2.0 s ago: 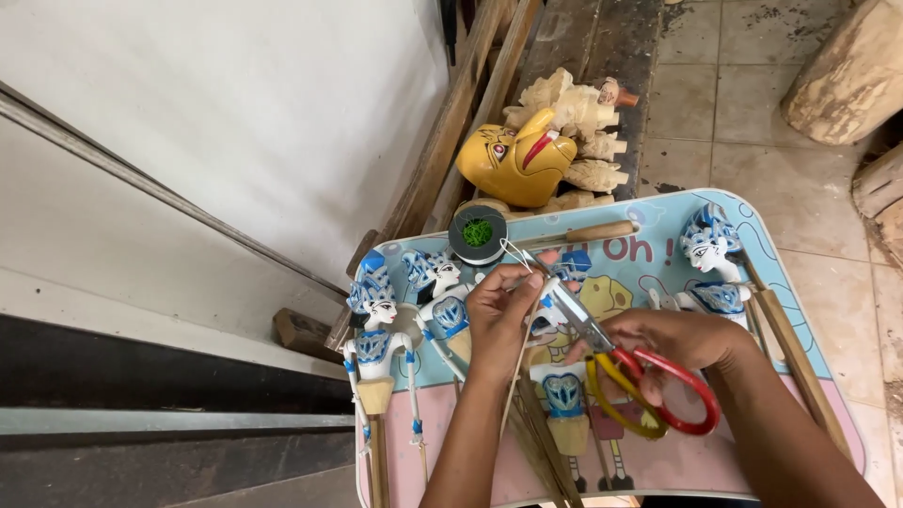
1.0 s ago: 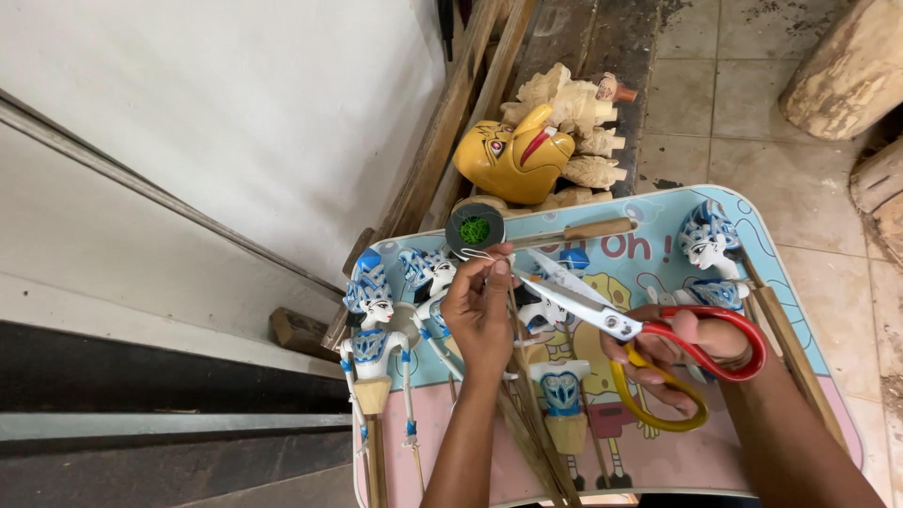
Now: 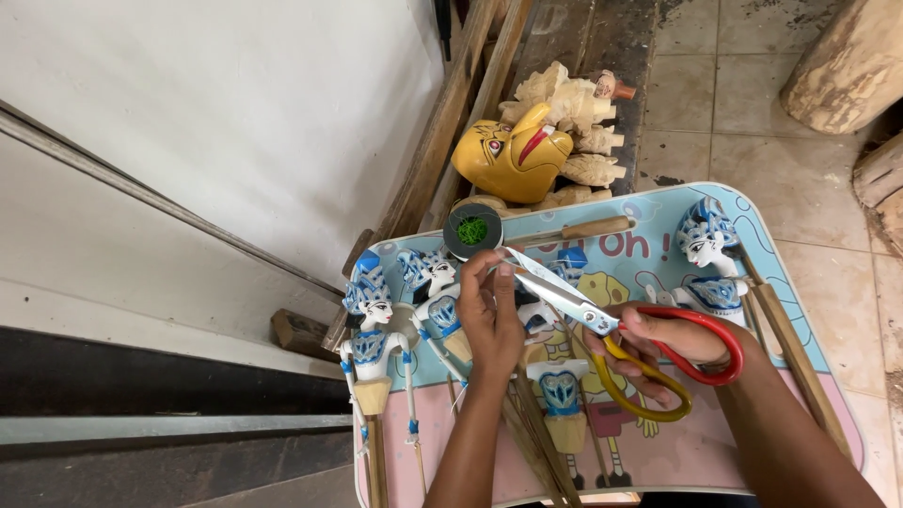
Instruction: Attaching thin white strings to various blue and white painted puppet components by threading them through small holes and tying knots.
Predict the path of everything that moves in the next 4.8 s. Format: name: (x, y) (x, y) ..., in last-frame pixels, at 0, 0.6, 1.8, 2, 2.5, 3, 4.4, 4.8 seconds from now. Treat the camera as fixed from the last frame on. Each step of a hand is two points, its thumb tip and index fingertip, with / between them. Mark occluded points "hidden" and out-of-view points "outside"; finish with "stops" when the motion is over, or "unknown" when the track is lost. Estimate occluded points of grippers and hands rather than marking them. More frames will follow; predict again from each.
scissors with red and yellow handles: (604, 323) (605, 313) (601, 307) (601, 306) (600, 313) (602, 331) (574, 317) (575, 316)
white and blue puppet arm with rod and string: (504, 282) (509, 291) (502, 310) (504, 314) (504, 314) (504, 314) hidden hidden
white and blue puppet arm: hidden hidden (483, 282) (483, 282) (504, 298) (488, 281) (502, 270) (504, 270)
left hand: (504, 271)/(503, 258) (498, 267)/(510, 257) (499, 342)/(478, 303) (500, 339)/(491, 323) (504, 306)/(507, 290) (492, 274)/(486, 265) (511, 266)/(515, 267) (516, 266)/(522, 270)
right hand: (631, 311)/(601, 358) (623, 303)/(603, 347) (599, 351)/(591, 348) (598, 352)/(593, 346) (604, 357)/(594, 349) (613, 355)/(597, 364) (572, 300)/(585, 364) (589, 297)/(584, 356)

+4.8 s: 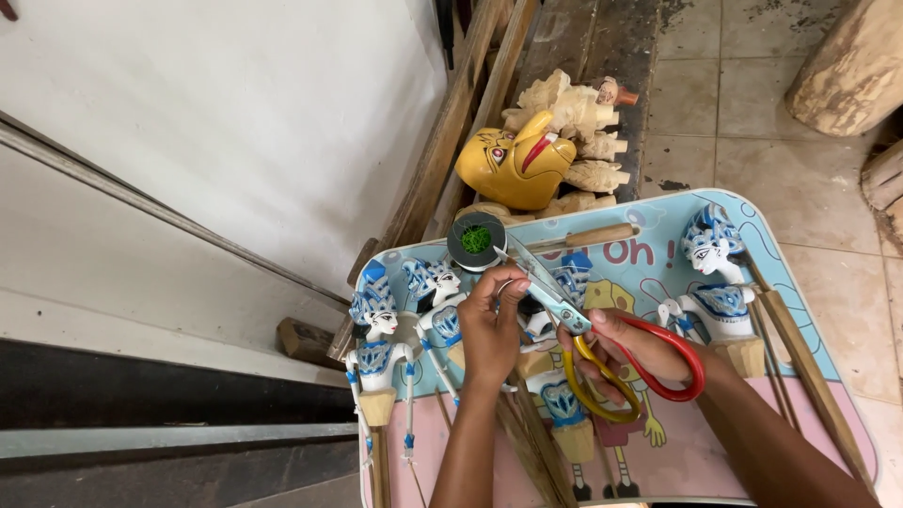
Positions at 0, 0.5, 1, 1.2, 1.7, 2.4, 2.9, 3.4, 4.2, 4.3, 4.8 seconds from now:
scissors with red and yellow handles: (580, 326) (582, 326) (579, 327) (577, 327) (572, 325) (604, 298) (610, 297) (627, 294) (630, 295) (627, 294) (630, 284)
white and blue puppet arm: (508, 279) (511, 279) (510, 279) (509, 278) (507, 275) (504, 272) (505, 272) (514, 284) (527, 304) stops
thin wooden puppet rod: hidden hidden hidden hidden hidden (564, 368) (568, 363) (589, 387) stops
left hand: (520, 276)/(526, 280) (516, 275)/(518, 280) (515, 279)/(519, 287) (511, 281)/(520, 290) (511, 273)/(527, 281) (495, 274)/(507, 281) (504, 273)/(513, 279) (525, 282)/(527, 289) (523, 281)/(531, 278) (518, 280)/(529, 278) (512, 284)/(524, 267)
right hand: (594, 307)/(590, 366) (603, 304)/(585, 368) (569, 336)/(574, 368) (565, 338)/(575, 370) (569, 312)/(580, 365) (591, 301)/(578, 309) (601, 313)/(590, 316) (615, 302)/(609, 275) (621, 302)/(619, 327) (614, 300)/(604, 309) (623, 304)/(615, 311)

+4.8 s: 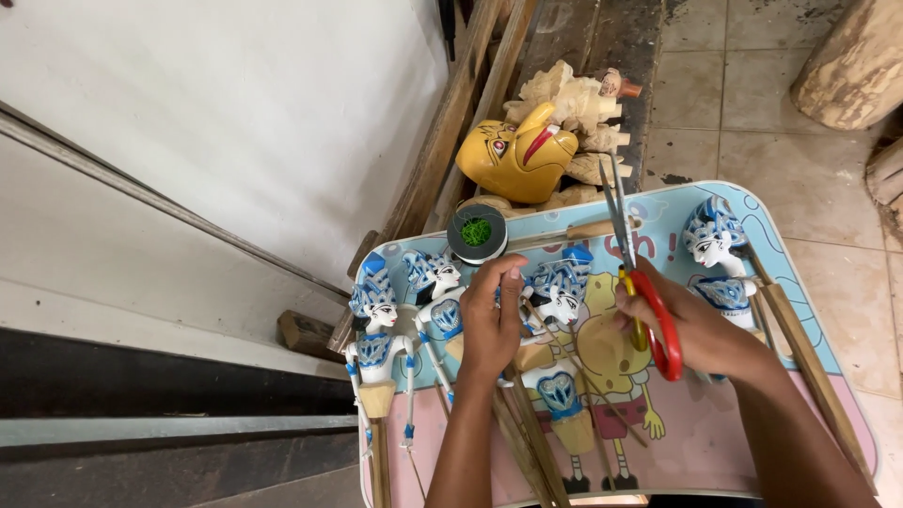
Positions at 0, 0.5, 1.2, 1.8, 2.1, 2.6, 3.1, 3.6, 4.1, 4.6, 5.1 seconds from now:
scissors with red and yellow handles: (632, 278) (628, 286) (624, 302) (621, 300) (622, 307) (607, 323) stops
thin white string: hidden hidden hidden hidden hidden (578, 257) (590, 257) (599, 301) (570, 295) (566, 287) (563, 274)
left hand: (513, 278)/(525, 260) (519, 278)/(529, 262) (520, 275)/(527, 263) (554, 288)/(544, 258) (556, 291)/(544, 261) (521, 273)/(518, 241) (534, 281)/(539, 270) (586, 319)/(600, 311) (548, 288)/(558, 284) (552, 293)/(558, 290) (547, 286)/(546, 289)
right hand: (625, 298)/(616, 305) (615, 327)/(640, 300) (614, 327)/(639, 304) (631, 330)/(634, 308) (625, 332)/(628, 320) (638, 284)/(628, 262) (648, 241)/(646, 235) (609, 270)/(605, 267) (584, 290)/(579, 289) (575, 310)/(575, 264) (588, 277)/(575, 278)

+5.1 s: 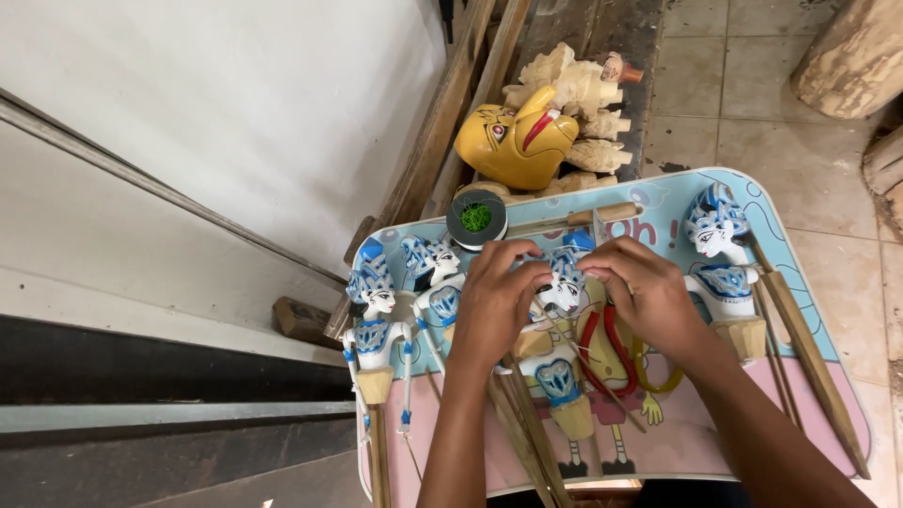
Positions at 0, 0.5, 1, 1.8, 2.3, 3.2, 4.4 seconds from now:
white and blue puppet arm: hidden hidden hidden (541, 304) (525, 280) (531, 281) (537, 290)
thin white string: (564, 261) (559, 253) (569, 288) (558, 290) (514, 268) (535, 279) (542, 293)
left hand: (548, 273)/(546, 276) (542, 271)/(544, 274) (563, 287)/(572, 286) (550, 280)/(559, 279) (483, 248)/(487, 235) (520, 286)/(525, 272) (541, 282)/(525, 258)
right hand: (590, 263)/(576, 265) (591, 268)/(574, 245) (577, 292)/(554, 273) (564, 297)/(550, 294) (555, 295)/(542, 294) (561, 294)/(549, 293) (556, 302)/(539, 296)

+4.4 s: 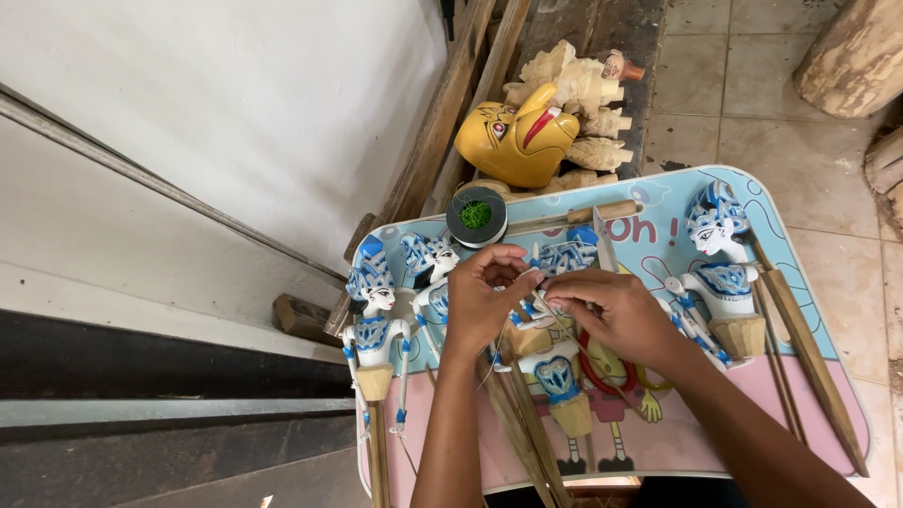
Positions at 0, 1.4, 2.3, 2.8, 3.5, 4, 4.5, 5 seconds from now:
white and blue puppet arm: (538, 286) (530, 257) (531, 266) (532, 268) (532, 270) (540, 280) (543, 289) (538, 306)
thin wooden puppet rod: (590, 367) (603, 378) (605, 395) (599, 395) (592, 398) (590, 410) (595, 412) (602, 419)
thin white string: (542, 289) (547, 301) (555, 300) (556, 302) (562, 301) (566, 314) (564, 320) (527, 289)
left hand: (541, 278)/(525, 255) (540, 273)/(507, 228) (533, 264)/(526, 255) (536, 267)/(530, 254) (536, 265)/(526, 262) (547, 280)/(536, 274) (529, 264)/(534, 270) (515, 252)/(518, 253)
right hand: (556, 299)/(539, 293) (553, 304)/(546, 312) (565, 317)/(565, 329) (565, 326)/(567, 335) (563, 328)/(561, 335) (575, 339)/(566, 352) (575, 343)/(571, 359) (552, 322)/(541, 324)

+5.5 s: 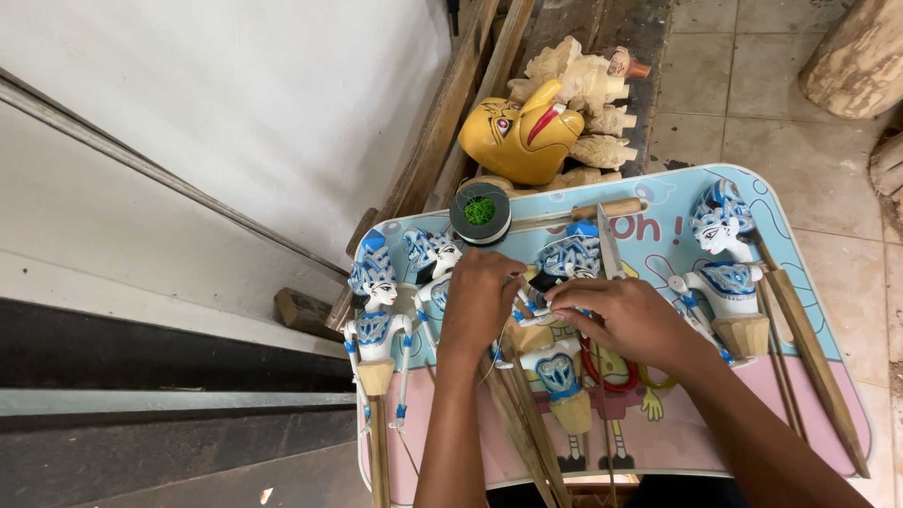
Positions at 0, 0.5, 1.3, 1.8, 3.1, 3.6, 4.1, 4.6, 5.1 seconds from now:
white and blue puppet arm: (547, 303) (539, 307) (546, 282) (542, 271) (570, 266) (554, 260) (545, 268) (531, 254) (544, 267)
thin white string: (536, 289) hidden hidden hidden (531, 245) (561, 276) (555, 287) (570, 272) (566, 276)
left hand: (522, 282)/(526, 272) (547, 320)/(534, 301) (546, 297)/(542, 291) (539, 283)/(544, 270) (464, 243)/(469, 223) (544, 270)/(550, 275) (548, 267)/(552, 273) (538, 262)/(538, 250) (560, 275)/(552, 258)
right hand: (560, 314)/(551, 316) (562, 310)/(551, 311) (580, 273)/(570, 272) (571, 276)/(561, 273) (594, 257)/(582, 263) (582, 270)/(573, 273) (565, 287)/(555, 290) (582, 269)/(575, 266) (575, 268)/(568, 268)

